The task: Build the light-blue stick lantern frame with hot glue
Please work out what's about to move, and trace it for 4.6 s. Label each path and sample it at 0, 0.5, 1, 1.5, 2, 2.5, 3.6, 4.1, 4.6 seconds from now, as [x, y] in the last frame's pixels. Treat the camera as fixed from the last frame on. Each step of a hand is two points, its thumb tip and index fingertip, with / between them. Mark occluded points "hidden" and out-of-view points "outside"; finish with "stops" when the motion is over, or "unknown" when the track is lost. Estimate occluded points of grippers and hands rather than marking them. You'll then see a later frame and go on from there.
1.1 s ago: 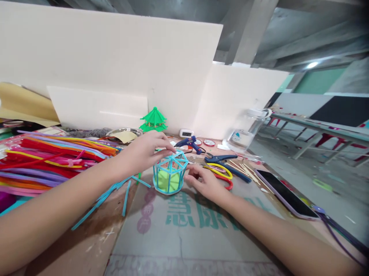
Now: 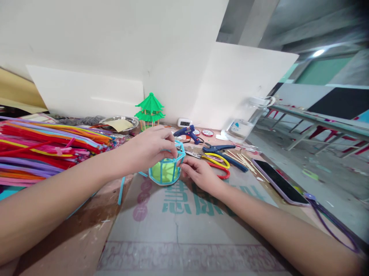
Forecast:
left hand: [175, 153]/[174, 158] [175, 154]/[176, 156] [173, 149]/[176, 154] [174, 151]/[179, 153] [176, 153]/[175, 157] [172, 152]/[178, 158] [174, 153]/[176, 157] [142, 109]/[144, 110] [150, 122]/[152, 126]
right hand: [180, 165]/[182, 172] [180, 165]/[183, 173] [180, 165]/[183, 173] [181, 165]/[182, 172] [180, 166]/[182, 173] [180, 166]/[182, 173] [180, 166]/[182, 174] [185, 159]/[186, 167] [181, 164]/[181, 170]

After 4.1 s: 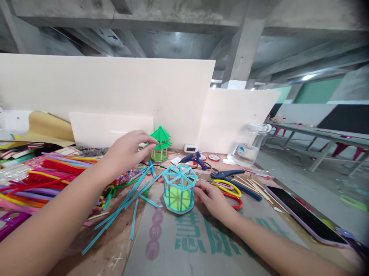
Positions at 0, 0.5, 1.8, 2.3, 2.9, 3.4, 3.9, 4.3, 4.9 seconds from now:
left hand: [156, 146]/[157, 145] [163, 156]/[163, 159] [182, 184]/[183, 187] [179, 180]/[185, 182] [177, 181]/[182, 186] [178, 176]/[181, 177] [179, 182]/[184, 185] [153, 161]/[152, 164] [140, 200]/[144, 199]
right hand: [193, 187]/[195, 196] [190, 193]/[191, 200] [189, 197]/[186, 202] [189, 196]/[187, 202] [189, 196]/[187, 202] [189, 196]/[188, 202] [189, 196]/[188, 202] [197, 185]/[193, 188] [211, 166]/[209, 169]

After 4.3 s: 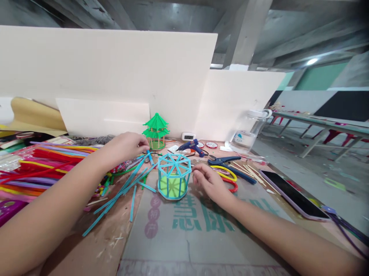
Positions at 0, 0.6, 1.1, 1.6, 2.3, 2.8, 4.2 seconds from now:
short light-blue stick: [147, 186] [148, 188] [149, 127] [142, 139] [132, 132] [124, 127] [134, 125]
left hand: [150, 149]/[149, 152] [138, 186]/[143, 185] [140, 137]/[141, 137] [142, 143]/[140, 139] [133, 144]/[133, 139] [127, 132]/[123, 132] [132, 129]/[129, 128]
right hand: [194, 171]/[191, 174] [209, 152]/[207, 155] [219, 151]/[217, 153] [209, 157]/[209, 159] [207, 161]/[207, 163] [206, 164]/[206, 168] [205, 164]/[205, 168]

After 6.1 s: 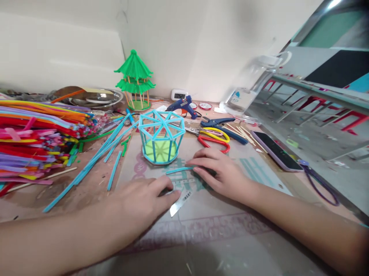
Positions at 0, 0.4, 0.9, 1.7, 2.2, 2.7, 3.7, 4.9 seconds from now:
short light-blue stick: [179, 170] [177, 171] [175, 174] [171, 172] [171, 175] [171, 175] [195, 165] [171, 173]
small metal ruler: [180, 201] [184, 192] stops
right hand: [195, 170]/[186, 166] [191, 173]/[181, 171] [191, 171]/[179, 174] [187, 174]/[173, 173] [188, 175]/[174, 176] [187, 173]/[175, 175] [198, 155]/[200, 147] [176, 170]/[171, 173]

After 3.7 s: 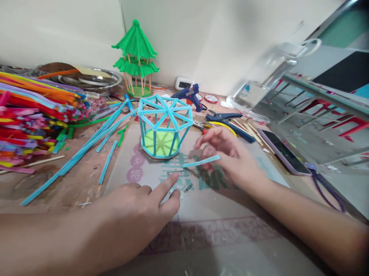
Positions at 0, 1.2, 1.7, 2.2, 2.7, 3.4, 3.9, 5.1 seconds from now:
light-blue stick lantern frame: [164, 127] [164, 127] [164, 127] [164, 127] [173, 117] [172, 113] stops
short light-blue stick: [201, 162] [172, 169] [171, 170] [171, 164] [173, 155] [176, 150] [177, 145] [178, 144]
small metal ruler: [186, 190] [185, 189] [186, 190] [185, 184] [185, 184] [183, 168] [184, 166] [182, 163]
left hand: [147, 211]/[173, 195] [155, 208]/[179, 192] [156, 206]/[177, 193] [166, 186]/[163, 181] [159, 143]/[144, 145] [172, 183]/[178, 169] unknown
right hand: [205, 151]/[208, 142] [178, 165]/[172, 169] [182, 167]/[174, 171] [179, 162]/[173, 165] [180, 153]/[173, 156] [186, 147]/[177, 150] [187, 143]/[180, 145] [187, 147]/[180, 148]

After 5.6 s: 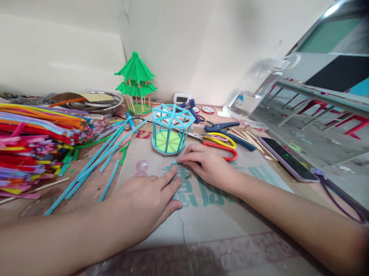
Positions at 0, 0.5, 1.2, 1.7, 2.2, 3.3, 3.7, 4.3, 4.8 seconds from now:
short light-blue stick: [175, 164] [173, 165] [179, 163] [183, 162] [181, 163] [180, 163] [180, 163] [181, 163] [186, 157]
left hand: [179, 203]/[180, 181] [180, 202]/[181, 180] [169, 183]/[172, 183] [170, 183]/[171, 184] [169, 184]/[172, 185] [171, 184]/[171, 185] [171, 184]/[171, 184] [176, 174]/[182, 164] [171, 178]/[173, 170]
right hand: [182, 162]/[175, 164] [183, 163]/[172, 165] [182, 163]/[173, 166] [191, 160]/[187, 159] [191, 161]/[186, 165] [189, 163]/[186, 166] [188, 164]/[186, 166] [189, 166]/[187, 167] [194, 154]/[194, 157]

